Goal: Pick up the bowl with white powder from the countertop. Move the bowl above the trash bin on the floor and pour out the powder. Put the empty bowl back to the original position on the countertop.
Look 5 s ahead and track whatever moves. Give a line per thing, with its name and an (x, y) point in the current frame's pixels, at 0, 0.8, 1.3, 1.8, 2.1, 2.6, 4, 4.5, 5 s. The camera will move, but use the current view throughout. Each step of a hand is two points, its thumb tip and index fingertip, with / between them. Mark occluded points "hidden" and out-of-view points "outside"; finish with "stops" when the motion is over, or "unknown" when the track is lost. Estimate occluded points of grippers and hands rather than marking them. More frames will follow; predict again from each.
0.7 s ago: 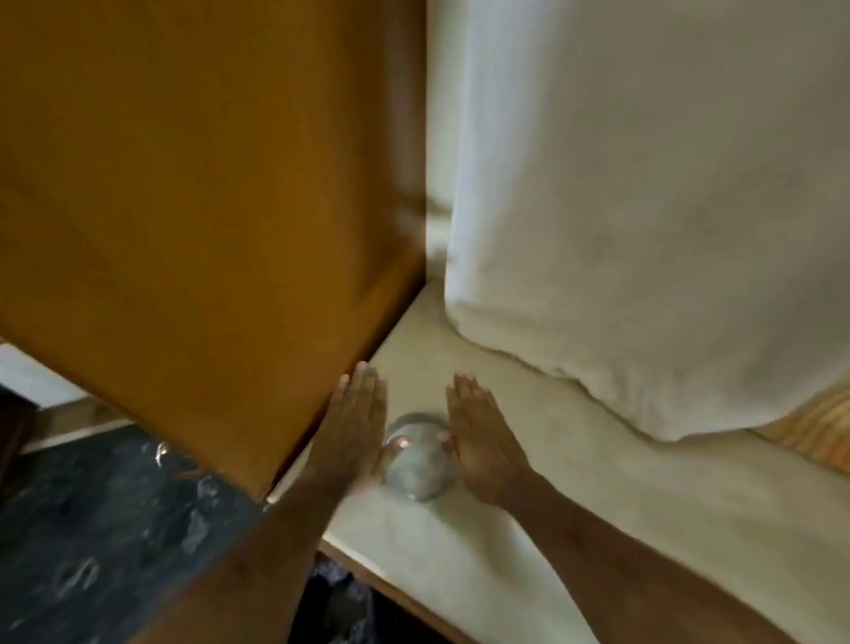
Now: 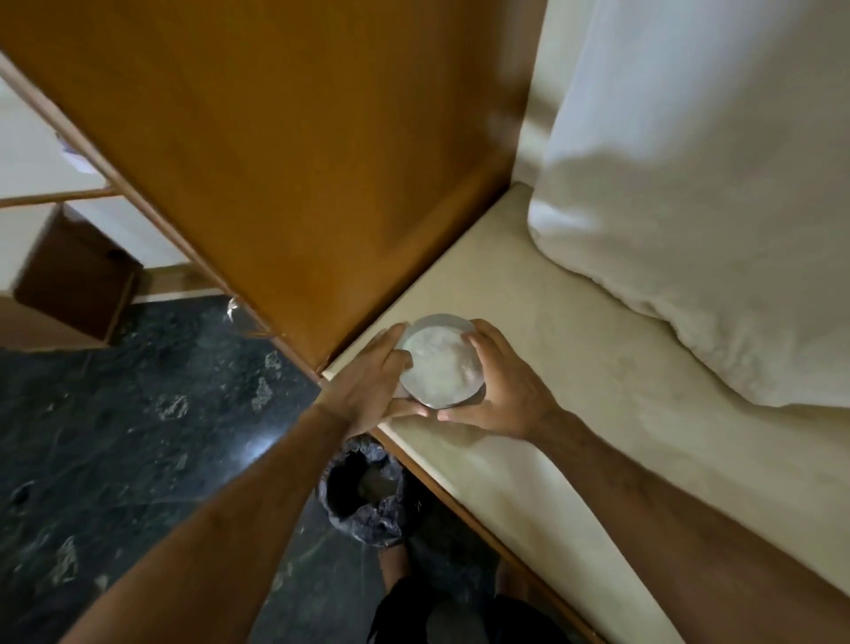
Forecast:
small steel bowl: (441, 361) (358, 508) (363, 477) (367, 469) (372, 475) (369, 474) (362, 491) (360, 474) (295, 450)
left hand: (414, 421)/(401, 372) (345, 528)/(342, 492) (339, 456)/(354, 468) (347, 469)/(361, 474) (348, 478)/(363, 477) (347, 482)/(361, 484) (345, 484)/(353, 488) (349, 481)/(343, 464) (319, 501)/(273, 429)
right hand: (438, 419)/(461, 336) (386, 526)/(384, 507) (374, 477)/(384, 475) (350, 520)/(358, 475) (342, 514)/(352, 465) (347, 527)/(357, 483) (370, 466)/(393, 454) (383, 480)/(382, 461) (334, 439)/(332, 405)

